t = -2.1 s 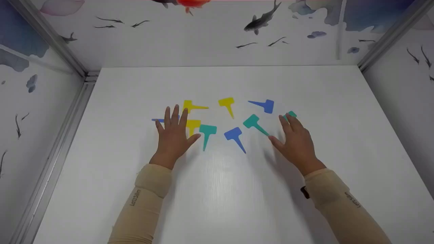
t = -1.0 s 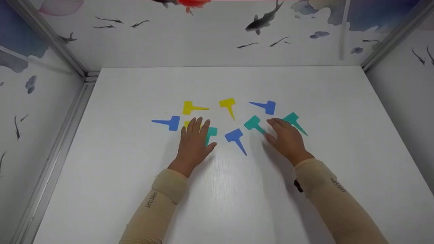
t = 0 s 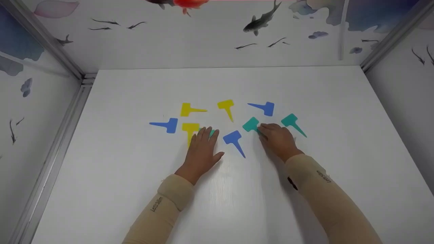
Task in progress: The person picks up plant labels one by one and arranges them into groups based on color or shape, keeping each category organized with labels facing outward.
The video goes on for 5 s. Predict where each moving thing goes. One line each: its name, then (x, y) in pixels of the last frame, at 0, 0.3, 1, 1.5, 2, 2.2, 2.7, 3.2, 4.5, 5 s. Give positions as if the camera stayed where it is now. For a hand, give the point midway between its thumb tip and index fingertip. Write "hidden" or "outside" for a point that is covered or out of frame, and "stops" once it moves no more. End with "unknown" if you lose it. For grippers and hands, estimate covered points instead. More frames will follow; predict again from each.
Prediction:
teal plant label: (254, 126) (254, 126) (256, 128) (262, 135) (270, 142) (274, 144) (283, 147) (294, 149) (312, 150) (317, 150)
right hand: (262, 132) (260, 132) (262, 136) (267, 143) (276, 151) (278, 153) (287, 157) (297, 160) (314, 161) (319, 161)

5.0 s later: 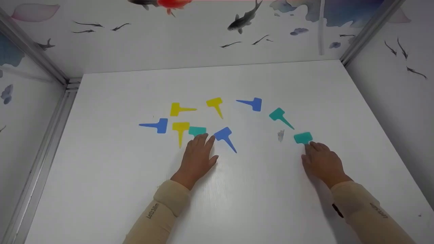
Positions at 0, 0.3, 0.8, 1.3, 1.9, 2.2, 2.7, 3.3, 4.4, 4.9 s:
teal plant label: (304, 141) (309, 141) (313, 143) stops
left hand: (218, 146) (219, 146) (218, 146) (220, 145) (225, 144) (222, 141) (208, 134) (205, 131) (202, 133) (200, 136)
right hand: (307, 151) (310, 152) (315, 153) stops

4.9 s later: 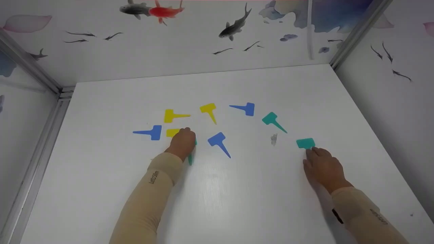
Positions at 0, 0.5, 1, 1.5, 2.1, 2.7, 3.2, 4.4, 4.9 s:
teal plant label: (190, 146) (191, 150) (198, 156) (210, 166) (226, 173) (240, 174) (246, 166) (253, 156) (254, 154)
left hand: (194, 142) (196, 145) (203, 151) (218, 161) (233, 168) (248, 168) (253, 161) (260, 151) (256, 150)

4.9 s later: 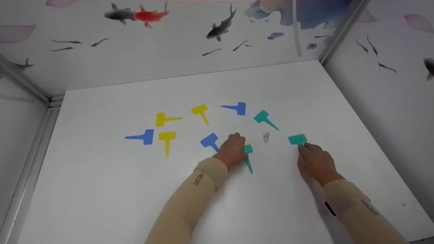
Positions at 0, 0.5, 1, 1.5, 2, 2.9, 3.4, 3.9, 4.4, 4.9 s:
teal plant label: (246, 153) (245, 154) (250, 152) (253, 151) (254, 151) (254, 151) (254, 151) (253, 151) (257, 150) (265, 147)
left hand: (248, 149) (243, 151) (247, 150) (251, 147) (253, 149) (238, 144) (231, 148) (229, 149) stops
right hand: (302, 151) (302, 151) (302, 151) (302, 150) (295, 150) (267, 162) (261, 167) (261, 168) (264, 167) (273, 164)

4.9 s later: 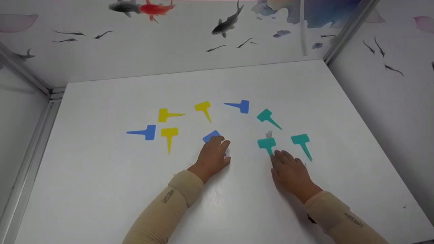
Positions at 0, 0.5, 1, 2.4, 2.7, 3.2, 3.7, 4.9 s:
teal plant label: (268, 146) (275, 146) (278, 145) (284, 146) stops
right hand: (275, 163) (281, 162) (285, 162) (290, 162) (289, 158) (288, 148) (282, 130) (269, 129)

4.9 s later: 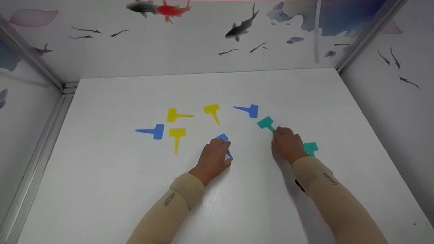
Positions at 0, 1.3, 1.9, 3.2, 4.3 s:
teal plant label: (269, 125) (258, 144) (257, 148) stops
left hand: (233, 151) (233, 152) (241, 152) (265, 160) (268, 161)
right hand: (277, 135) (267, 158) (270, 160) (290, 172) (298, 170)

